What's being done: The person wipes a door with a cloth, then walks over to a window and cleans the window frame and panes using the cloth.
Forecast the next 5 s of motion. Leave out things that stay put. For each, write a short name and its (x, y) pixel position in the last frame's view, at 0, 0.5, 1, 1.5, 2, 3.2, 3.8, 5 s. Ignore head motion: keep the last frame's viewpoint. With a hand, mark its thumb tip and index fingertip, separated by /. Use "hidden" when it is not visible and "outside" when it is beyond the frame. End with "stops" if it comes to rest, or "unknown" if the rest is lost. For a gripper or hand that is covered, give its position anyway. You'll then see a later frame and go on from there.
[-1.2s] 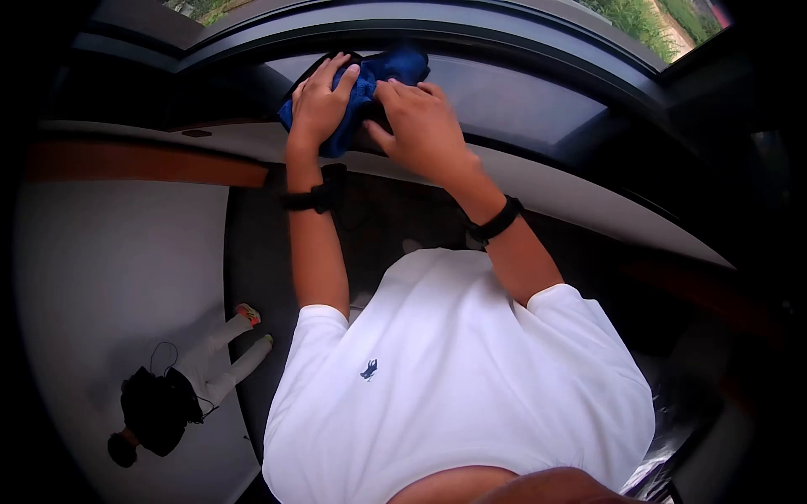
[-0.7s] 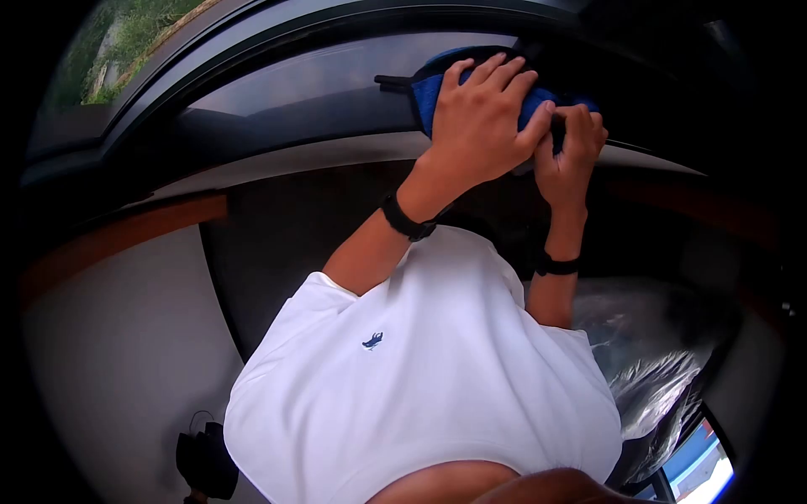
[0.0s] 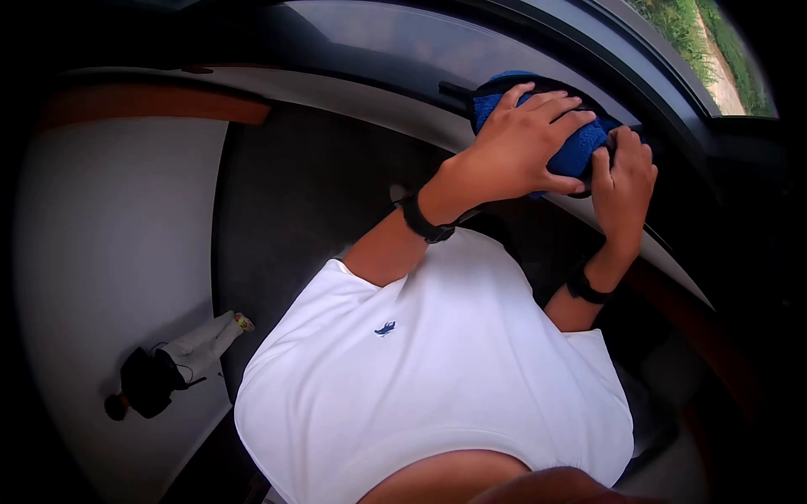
blue cleaning cloth: (550, 131) (227, 90) (286, 60) (275, 64) (240, 76) (232, 115) (322, 98) (222, 128)
left hand: (576, 182)/(587, 114) (234, 85)/(225, 67) (275, 62)/(273, 61) (245, 72)/(261, 65) (215, 96)/(226, 76) (232, 105)/(231, 78) (300, 119)/(300, 69) (222, 129)/(239, 107)
right hand: (595, 144)/(605, 138) (239, 95)/(253, 81) (313, 79)/(323, 54) (307, 92)/(303, 33) (279, 97)/(260, 46) (240, 128)/(252, 114) (360, 93)/(385, 75) (192, 90)/(199, 80)

